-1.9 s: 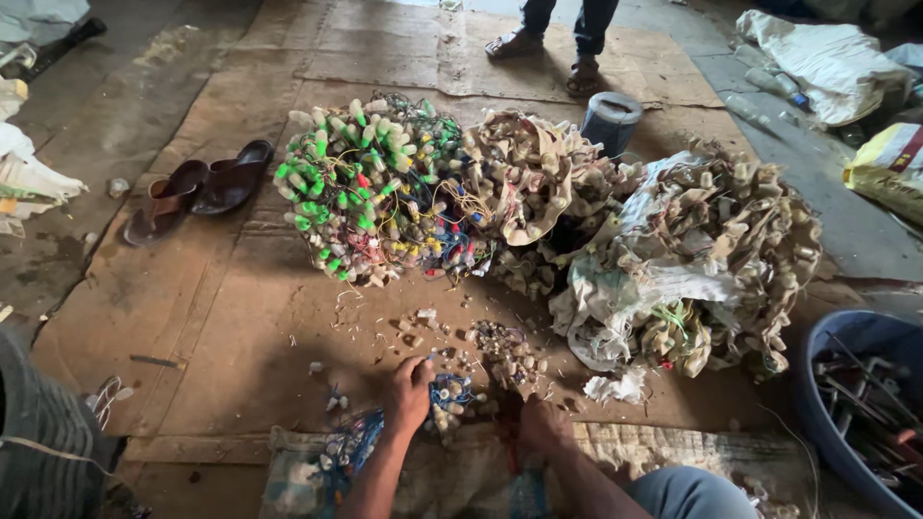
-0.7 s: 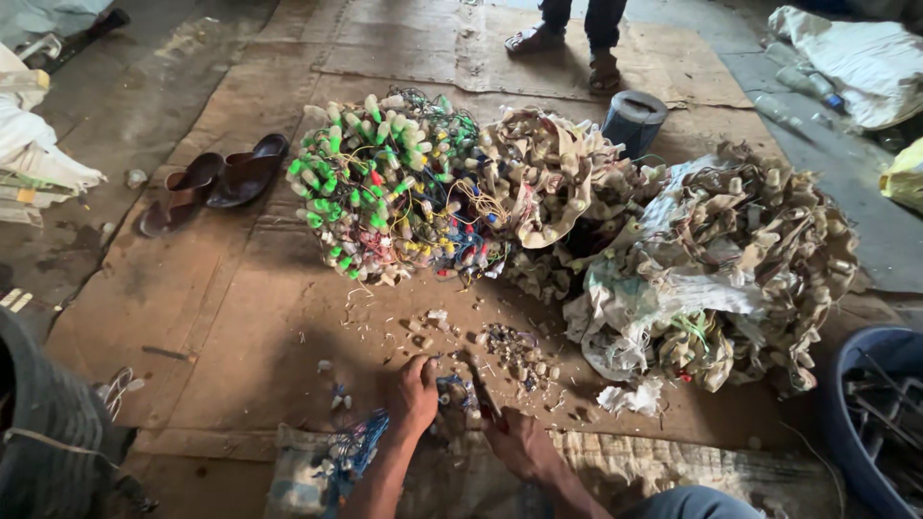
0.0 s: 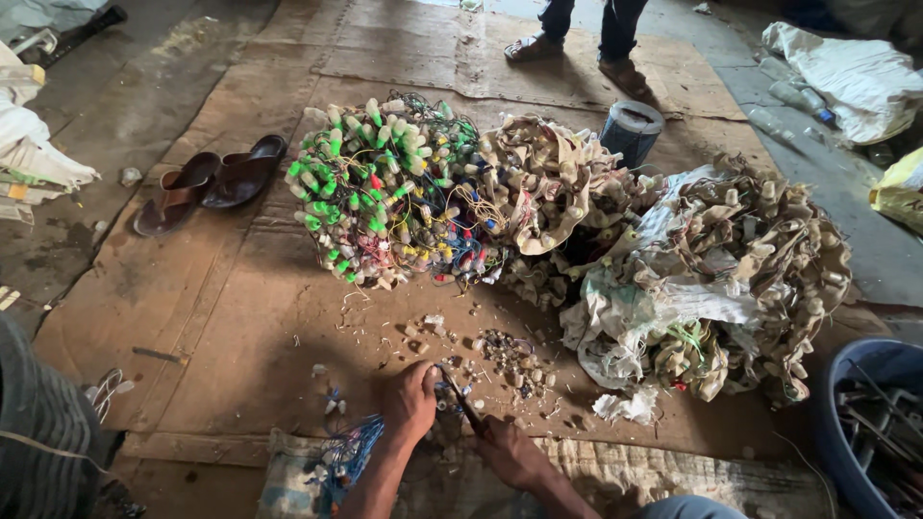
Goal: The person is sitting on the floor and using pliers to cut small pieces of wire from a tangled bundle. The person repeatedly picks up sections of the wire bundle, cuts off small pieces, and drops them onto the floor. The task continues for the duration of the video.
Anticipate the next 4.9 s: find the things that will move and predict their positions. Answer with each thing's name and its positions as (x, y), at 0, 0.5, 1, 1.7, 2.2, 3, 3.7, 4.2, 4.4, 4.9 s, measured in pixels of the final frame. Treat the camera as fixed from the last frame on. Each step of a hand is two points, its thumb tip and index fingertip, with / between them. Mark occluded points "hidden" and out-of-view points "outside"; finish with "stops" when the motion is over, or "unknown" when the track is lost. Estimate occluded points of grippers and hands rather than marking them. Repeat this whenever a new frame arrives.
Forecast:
red-handled pliers: (466, 407) (462, 405) (458, 406) (479, 408) (490, 424) (490, 469) stops
blue wire string-light bundle: (389, 427) (388, 427) (386, 429) (398, 423) (394, 419) (395, 407) (394, 418) (386, 426) (386, 426) (391, 420)
left hand: (433, 369)/(431, 364) (437, 374)/(437, 369) (436, 375)/(437, 373) (410, 360)/(417, 363) (442, 381)/(444, 369) (404, 377)/(401, 350) (411, 380)/(406, 381) (441, 392)/(440, 377) (442, 394)/(438, 387) (440, 387)/(435, 380)
right hand: (470, 441)/(482, 438) (482, 416)/(475, 435) (477, 437)/(472, 436) (474, 411)/(470, 440) (488, 438)/(490, 436) (456, 391)/(450, 386) (454, 388)/(457, 376) (459, 372)/(456, 390) (454, 377)/(454, 381) (482, 377)/(477, 365)

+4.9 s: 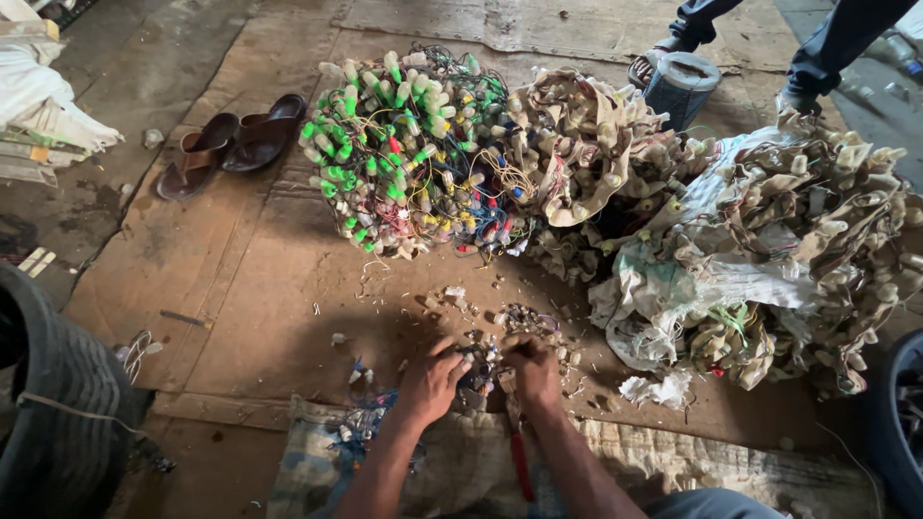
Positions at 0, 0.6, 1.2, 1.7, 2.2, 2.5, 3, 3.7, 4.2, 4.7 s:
red-handled pliers: (515, 440) (515, 440) (522, 431) (522, 398) (499, 402) (499, 402) (496, 401) (515, 393) (517, 418) (519, 456)
left hand: (466, 364)/(461, 355) (455, 377)/(457, 354) (461, 354)/(456, 357) (465, 354)/(460, 352) (468, 365)/(465, 361) (464, 370)/(468, 361) (465, 374)/(459, 374) (456, 358)/(451, 354) (462, 388)/(475, 370) (446, 366)/(447, 363)
right hand: (510, 355)/(505, 341) (496, 347)/(490, 342) (530, 437)/(550, 424) (525, 441)/(531, 460) (504, 441)/(521, 441) (502, 438)/(521, 441) (500, 442)/(518, 432) (511, 422)/(524, 434) (516, 416)/(527, 391) (496, 372)/(496, 363)

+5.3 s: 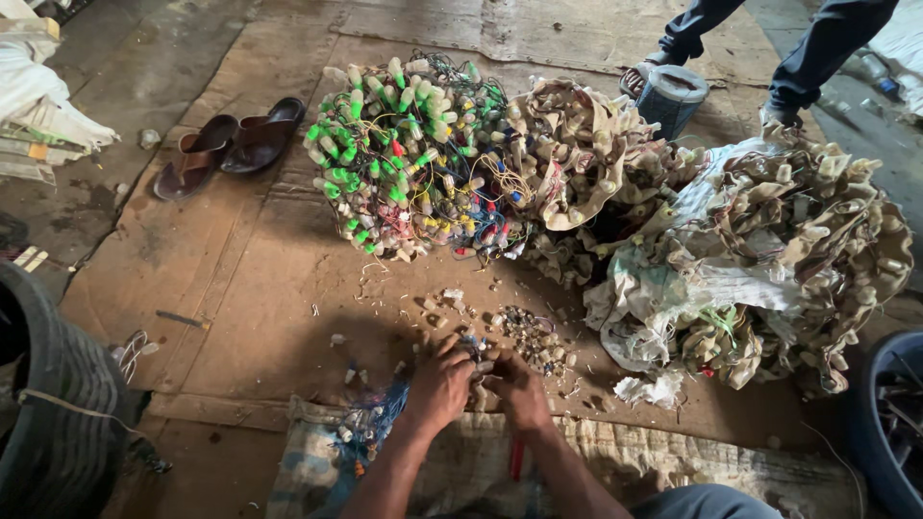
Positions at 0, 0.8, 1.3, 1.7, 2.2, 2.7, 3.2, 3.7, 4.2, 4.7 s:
red-handled pliers: (516, 453) (516, 453) (516, 453) (527, 422) (533, 415) (516, 399) (479, 393) stops
left hand: (467, 374)/(471, 372) (465, 377)/(468, 372) (467, 382)/(471, 355) (459, 362)/(460, 357) (465, 360)/(461, 358) (461, 355)/(459, 344) (444, 351)/(447, 341) (452, 355)/(452, 345) (449, 360)/(455, 346) (449, 373)/(457, 350)
right hand: (489, 369)/(486, 358) (496, 366)/(493, 363) (493, 363)/(490, 372) (527, 411)/(556, 416) (528, 431)/(545, 439) (511, 427)/(508, 424) (480, 437)/(478, 431) (501, 433)/(503, 407) (500, 436)/(501, 409) (486, 422)/(501, 420)

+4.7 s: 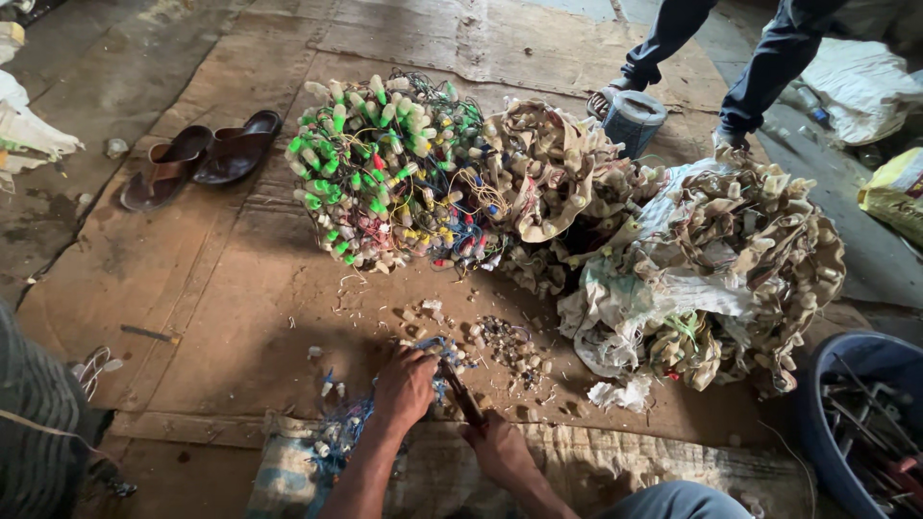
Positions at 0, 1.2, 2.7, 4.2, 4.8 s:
red-handled pliers: (463, 398) (486, 416) (492, 448) (492, 448) (485, 398)
blue wire string-light bundle: (382, 399) (385, 405) (393, 414) (376, 417) (379, 411)
left hand: (428, 381)/(436, 358) (427, 370)/(429, 360) (437, 402)/(437, 396) (444, 385)/(438, 383) (436, 375)/(432, 370)
right hand: (465, 429)/(479, 426) (482, 406)/(491, 390) (460, 390)/(453, 379) (473, 392)/(479, 390) (488, 435)/(492, 454)

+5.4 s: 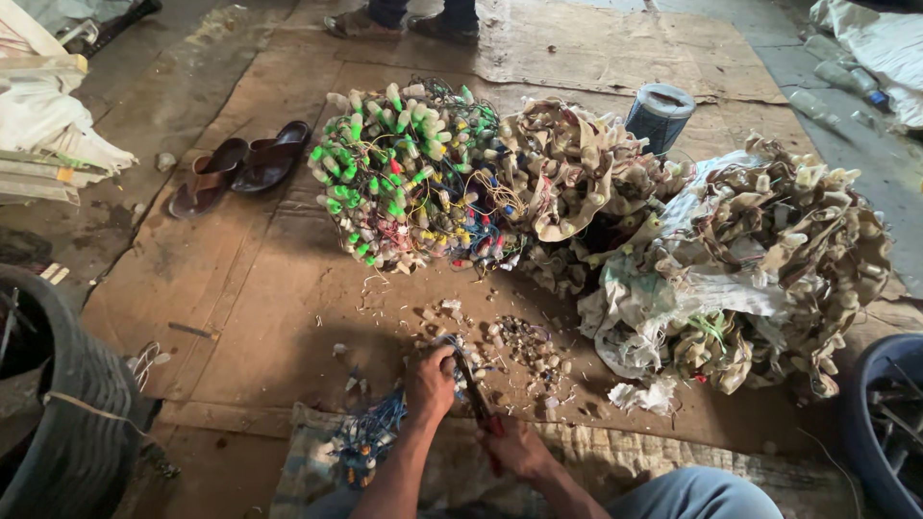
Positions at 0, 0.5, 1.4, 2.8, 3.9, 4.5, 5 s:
red-handled pliers: (477, 395) (480, 392) (478, 388) (494, 379) (501, 427) stops
left hand: (452, 360)/(452, 351) (455, 361)/(453, 353) (451, 354)/(448, 347) (442, 348)/(437, 341) (437, 362)/(444, 349) (433, 337)/(426, 335) (431, 354)/(436, 347)
right hand: (479, 432)/(487, 439) (484, 429)/(496, 430) (488, 430)/(499, 428) (498, 413)/(502, 421) (456, 362)/(453, 362) (445, 374)/(441, 364) (459, 354)/(447, 354)

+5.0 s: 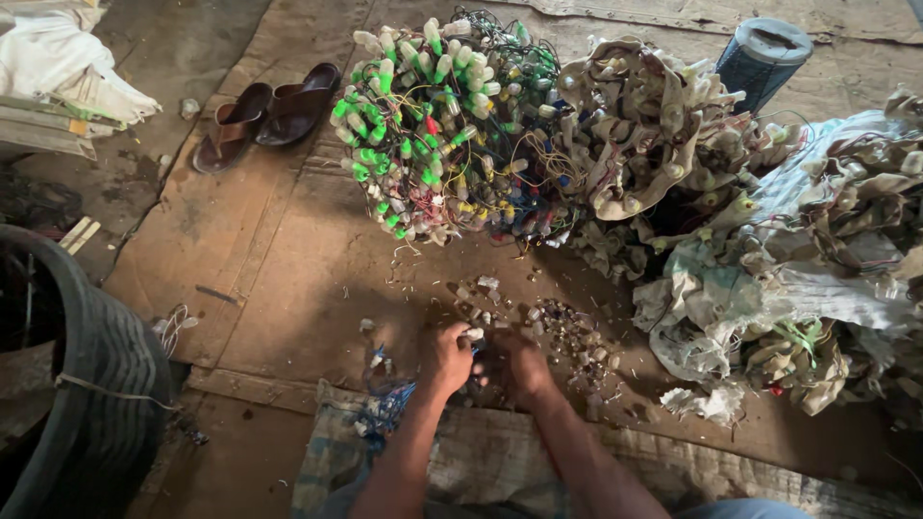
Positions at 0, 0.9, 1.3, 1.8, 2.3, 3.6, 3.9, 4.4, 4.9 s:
red-handled pliers: (542, 442) (542, 442) (542, 442) (542, 442) (542, 442) (542, 442) (540, 413) (536, 366) (503, 362)
left hand: (465, 338)/(471, 331) (476, 341)/(478, 326) (485, 337)/(487, 339) (489, 339)/(489, 326) (488, 337)/(489, 333) (485, 337)/(484, 330) (477, 331)/(476, 325) (473, 326)/(469, 319) (470, 326)/(466, 318)
right hand: (496, 341)/(483, 339) (497, 339)/(490, 338) (509, 331)/(506, 332) (506, 335)/(499, 333) (501, 342)/(502, 326) (529, 351)/(528, 349) (542, 429)/(551, 416) (526, 406)/(517, 407) (515, 406)/(518, 400)

